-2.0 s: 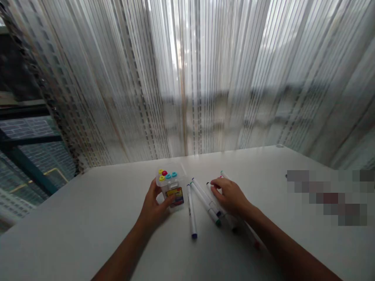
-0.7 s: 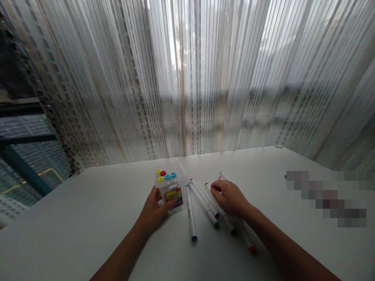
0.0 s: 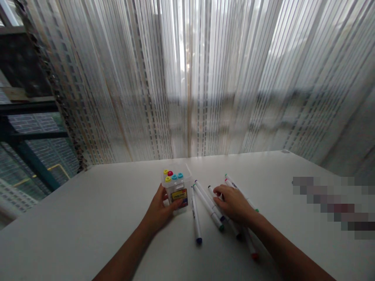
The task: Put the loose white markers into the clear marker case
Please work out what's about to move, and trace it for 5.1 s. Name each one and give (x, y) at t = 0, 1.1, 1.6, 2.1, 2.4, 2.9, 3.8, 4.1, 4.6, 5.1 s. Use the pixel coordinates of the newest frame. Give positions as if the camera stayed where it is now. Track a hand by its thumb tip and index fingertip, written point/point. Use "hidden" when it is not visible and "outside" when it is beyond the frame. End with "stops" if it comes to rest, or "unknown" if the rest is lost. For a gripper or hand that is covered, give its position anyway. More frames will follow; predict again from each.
white marker with light green ends: (241, 193) (236, 194) (230, 194) (228, 195) (231, 184) (197, 139) (177, 172) (176, 175) (188, 186) (188, 186)
right hand: (216, 195)/(213, 194) (234, 186)/(229, 187) (229, 191)/(224, 187) (227, 193)/(224, 189) (230, 189)/(225, 185) (188, 131)/(194, 138) (175, 167)/(172, 167) (175, 168)/(171, 167) (189, 157)/(184, 160) (221, 183)/(215, 182)

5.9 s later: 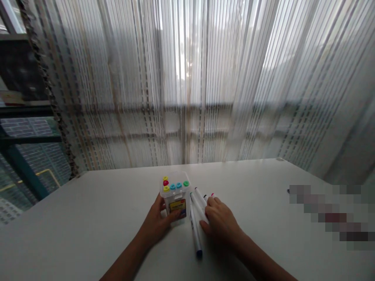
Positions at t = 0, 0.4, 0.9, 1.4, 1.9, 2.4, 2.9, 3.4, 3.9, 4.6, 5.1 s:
white marker with dark green ends: (200, 212) (204, 204) (209, 194) (211, 195) (211, 196) (211, 196) (210, 196) (212, 195) (223, 166) (169, 173) (169, 177)
right hand: (202, 220)/(204, 217) (208, 211)/(208, 211) (207, 197)/(211, 202) (210, 198)/(209, 183) (210, 200)/(208, 182) (209, 200)/(207, 182) (209, 201)/(207, 182) (209, 200)/(207, 183) (214, 166)/(220, 167) (173, 174)/(172, 172) (171, 177)/(172, 179)

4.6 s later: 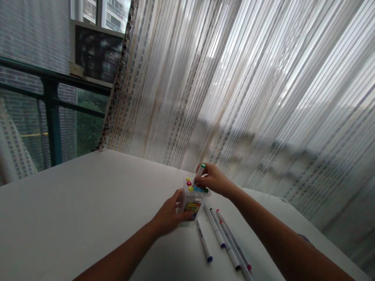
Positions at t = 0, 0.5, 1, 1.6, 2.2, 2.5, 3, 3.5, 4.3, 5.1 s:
white marker with light green ends: hidden hidden hidden (205, 193) hidden hidden hidden (194, 184) stops
white marker with dark green ends: (198, 178) (194, 182) (194, 183) (197, 186) stops
right hand: (196, 180)/(197, 178) (192, 182)/(192, 184) (194, 183)/(191, 181) (204, 188)/(203, 189) (199, 180)/(198, 183) (195, 180)/(193, 184) (196, 179)/(191, 182) (196, 182)/(190, 181) (199, 183)/(190, 181) (230, 210)/(225, 212)

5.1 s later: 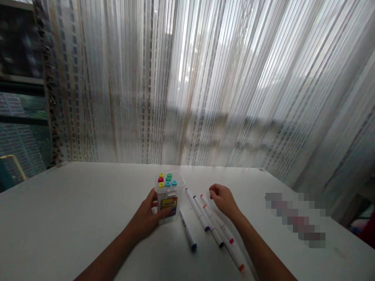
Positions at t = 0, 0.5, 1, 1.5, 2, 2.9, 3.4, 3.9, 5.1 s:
white marker with pink ends: (217, 219) (217, 219) (218, 220) (219, 218) (218, 196) (169, 179) stops
right hand: (212, 191)/(208, 194) (208, 204)/(208, 205) (208, 208)/(208, 207) (212, 208)/(210, 209) (214, 183)/(217, 168) (168, 174)/(169, 178) (171, 170)/(168, 178) (175, 168)/(171, 172) (194, 173)/(189, 173)

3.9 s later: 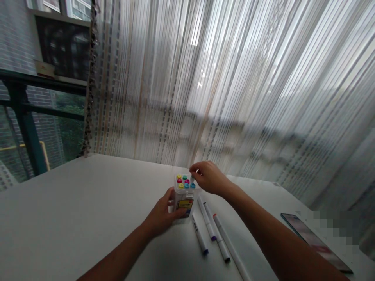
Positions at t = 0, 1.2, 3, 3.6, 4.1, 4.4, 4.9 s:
white marker with orange ends: (231, 249) (231, 249) (231, 249) (230, 250) (231, 249) (235, 247) (237, 231)
right hand: (193, 172)/(187, 175) (211, 179)/(204, 179) (216, 210)/(215, 214) (215, 216)/(214, 215) (215, 216)/(213, 217) (217, 217)/(214, 218) (218, 213)/(213, 210)

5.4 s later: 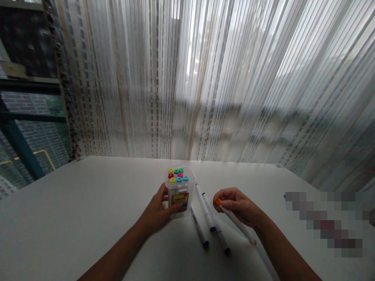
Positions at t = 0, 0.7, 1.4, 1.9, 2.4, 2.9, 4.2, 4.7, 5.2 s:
white marker with orange ends: (237, 222) (235, 232) (200, 154) (183, 172) (181, 173) (182, 171) (187, 171) (184, 173) hidden
right hand: (221, 203)/(215, 205) (225, 194)/(221, 194) (209, 128)/(218, 130) (183, 168)/(180, 174) (183, 170)/(180, 174) (185, 168)/(180, 173) (191, 167)/(185, 173) (185, 172)/(182, 174) (179, 172)/(185, 179)

